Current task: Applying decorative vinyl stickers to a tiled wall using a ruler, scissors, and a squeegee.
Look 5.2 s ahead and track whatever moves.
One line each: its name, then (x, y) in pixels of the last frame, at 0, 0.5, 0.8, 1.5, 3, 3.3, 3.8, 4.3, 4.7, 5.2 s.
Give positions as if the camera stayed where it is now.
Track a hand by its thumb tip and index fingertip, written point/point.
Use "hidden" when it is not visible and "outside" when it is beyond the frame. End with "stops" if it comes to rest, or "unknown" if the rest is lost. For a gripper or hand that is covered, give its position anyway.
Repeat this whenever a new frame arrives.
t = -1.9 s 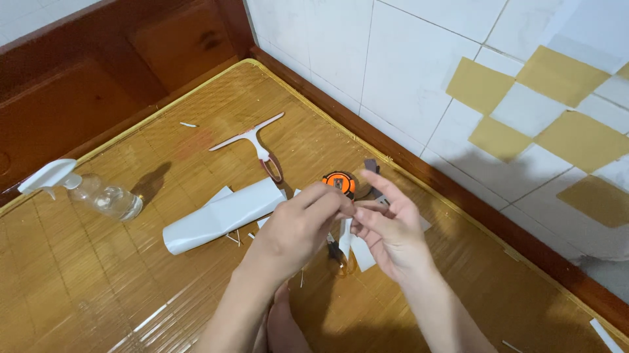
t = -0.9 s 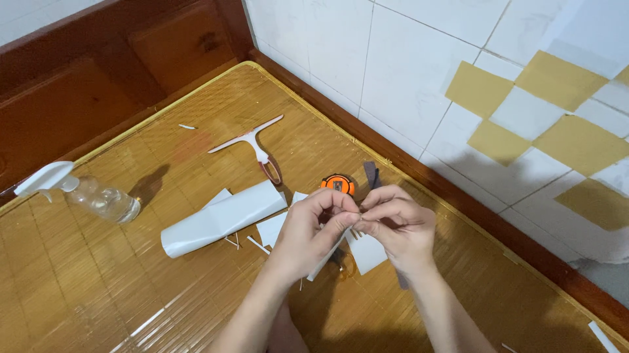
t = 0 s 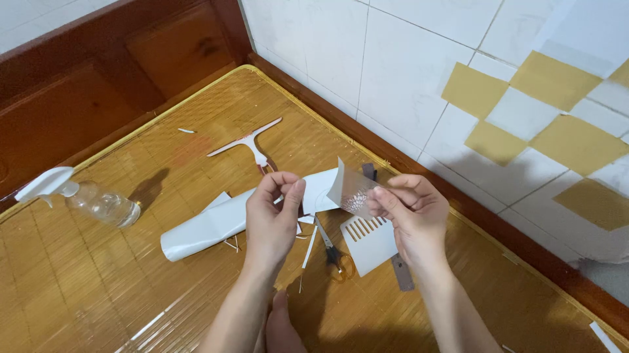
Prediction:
translucent vinyl sticker: (352, 191) (344, 201) (354, 194) (517, 190) (572, 116) outside outside (532, 24) (483, 68) (484, 66)
white backing paper: (319, 190) (334, 191) (339, 189) (517, 182) (530, 107) (588, 26) outside (488, 22) (451, 55) (456, 51)
left hand: (300, 182)/(298, 182) (318, 189)/(318, 172) (354, 208)/(352, 170) (511, 214)/(522, 185) (545, 115)/(527, 116) (616, 38)/(594, 42) outside (515, 25)/(508, 20) (467, 64)/(461, 62) (473, 60)/(468, 51)
right hand: (379, 190)/(390, 181) (366, 196)/(370, 187) (372, 203)/(379, 190) (523, 186)/(545, 178) outside outside outside outside (486, 150)/(480, 124) (531, 136)/(517, 117)

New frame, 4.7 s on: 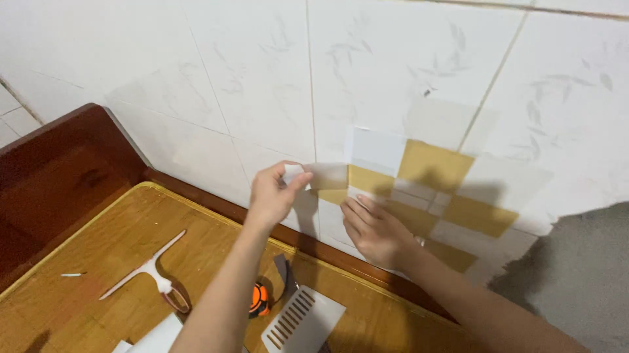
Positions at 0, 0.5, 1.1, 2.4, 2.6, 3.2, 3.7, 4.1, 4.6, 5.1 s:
translucent vinyl sticker: (325, 176) (327, 173) (331, 170) stops
white backing paper: (294, 176) (297, 169) (307, 169) (307, 166) (304, 171) stops
white slotted plastic scraper: (303, 323) (303, 323) (303, 323) (303, 323) (303, 323) (315, 330) (314, 327) (312, 271) (318, 188) (326, 185)
left hand: (310, 178)/(307, 175) (316, 172)/(313, 164) (321, 170)/(318, 163) (321, 169)/(311, 164) (314, 220)/(293, 204) outside/(283, 298) outside/(283, 301) (310, 285)/(288, 276) (316, 206)/(316, 207) (329, 213)/(335, 193)
right hand: (353, 237)/(341, 217) (370, 228)/(357, 214) (359, 206)/(342, 189) (359, 197)/(333, 182) (364, 201)/(338, 183) (373, 206)/(342, 185) (361, 201)/(335, 182) (380, 205)/(350, 192) (379, 201)/(360, 191) (367, 192)/(355, 185)

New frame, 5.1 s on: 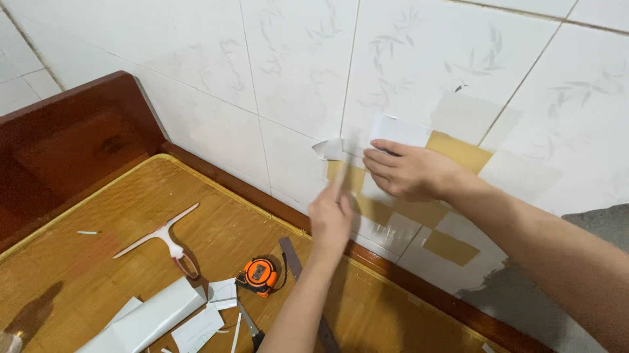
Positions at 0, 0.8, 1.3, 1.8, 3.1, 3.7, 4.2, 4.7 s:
white slotted plastic scraper: (345, 167) (357, 155) (353, 162) (356, 160) (363, 163) (352, 149) (350, 152) (352, 155)
left hand: (347, 192)/(353, 175) (376, 197)/(352, 161) (390, 201)/(362, 162) (388, 197)/(364, 169) (386, 197)/(365, 163) (377, 180)/(372, 188) (388, 188)/(383, 189) (388, 194)/(365, 165)
right hand: (383, 176)/(372, 170) (354, 184)/(352, 176) (360, 185)/(351, 173) (356, 181)/(348, 168) (374, 181)/(361, 166) (373, 160)/(376, 161) (372, 173)/(381, 169) (370, 172)/(379, 169)

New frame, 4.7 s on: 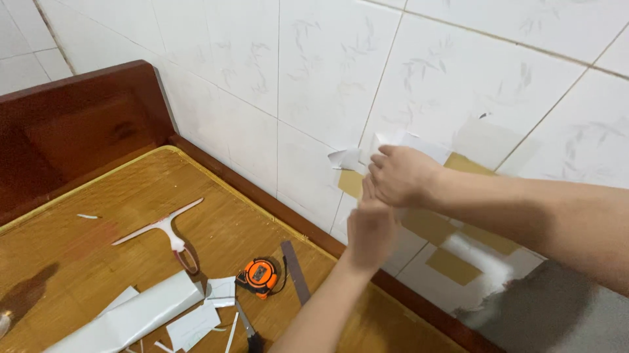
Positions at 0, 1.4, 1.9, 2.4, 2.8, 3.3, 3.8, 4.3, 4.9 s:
white slotted plastic scraper: (378, 167) (380, 167) (386, 172) (379, 173) (373, 171) (377, 196) (366, 188) (362, 185) (361, 184)
left hand: (399, 208)/(378, 177) (397, 205)/(389, 199) (397, 212)/(390, 189) (390, 213)/(380, 182) (387, 217)/(374, 186) (326, 172)/(321, 161) (332, 159)/(328, 158) stops
right hand: (383, 185)/(390, 183) (382, 188)/(381, 181) (384, 195)/(378, 184) (375, 192)/(367, 177) (376, 191)/(372, 179) (389, 200)/(378, 184) (379, 195)/(368, 178) (370, 190)/(361, 174) (372, 187)/(360, 172)

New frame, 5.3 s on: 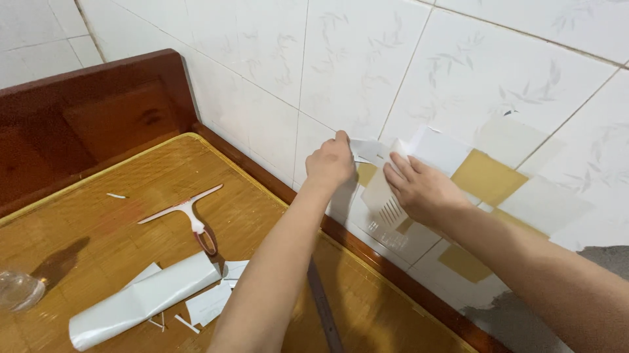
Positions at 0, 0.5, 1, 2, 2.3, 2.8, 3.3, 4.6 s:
white backing paper: (366, 151) (368, 153) (368, 151) (355, 148) (355, 147) (352, 147) (356, 149) (331, 145)
white slotted plastic scraper: (387, 187) (381, 187) (382, 184) (375, 182) (382, 185) (372, 179) (384, 186) (387, 190)
left hand: (346, 155)/(345, 150) (349, 151)/(349, 149) (345, 153)/(350, 148) (334, 149)/(332, 149) (334, 149)/(331, 149) (335, 153)/(330, 151) (332, 151)/(329, 150) (304, 151)/(305, 149)
right hand: (403, 194)/(389, 177) (397, 191)/(381, 172) (394, 188)/(379, 171) (399, 187)/(379, 168) (406, 189)/(385, 171) (394, 185)/(376, 168) (408, 192)/(387, 173) (414, 197)/(390, 178)

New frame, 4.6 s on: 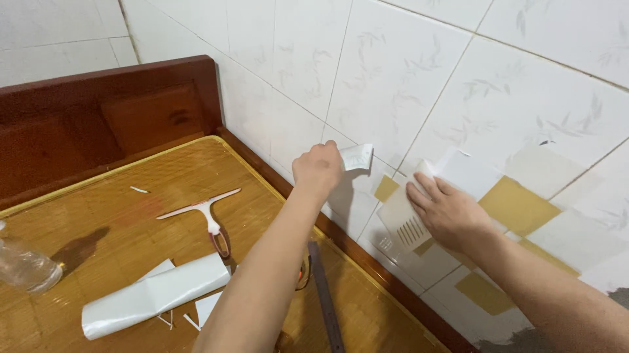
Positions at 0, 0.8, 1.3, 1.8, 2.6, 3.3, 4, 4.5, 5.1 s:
white backing paper: (357, 158) (337, 273) (354, 308) stops
white slotted plastic scraper: (409, 208) (430, 210) outside (367, 337) stops
blue plastic ruler: (325, 299) (325, 299) (329, 301) (332, 286) (464, 122) (478, 126) (482, 128) stops
left hand: (328, 161)/(329, 160) (319, 240)/(321, 239) (318, 315)/(315, 302) (313, 310)/(308, 306) (422, 171)/(397, 159) (407, 178)/(450, 150) (428, 147)/(456, 127) stops
right hand: (434, 218)/(412, 196) (446, 216)/(430, 194) outside/(397, 338) outside/(405, 331) (524, 129)/(494, 88) (521, 136)/(494, 94) stops

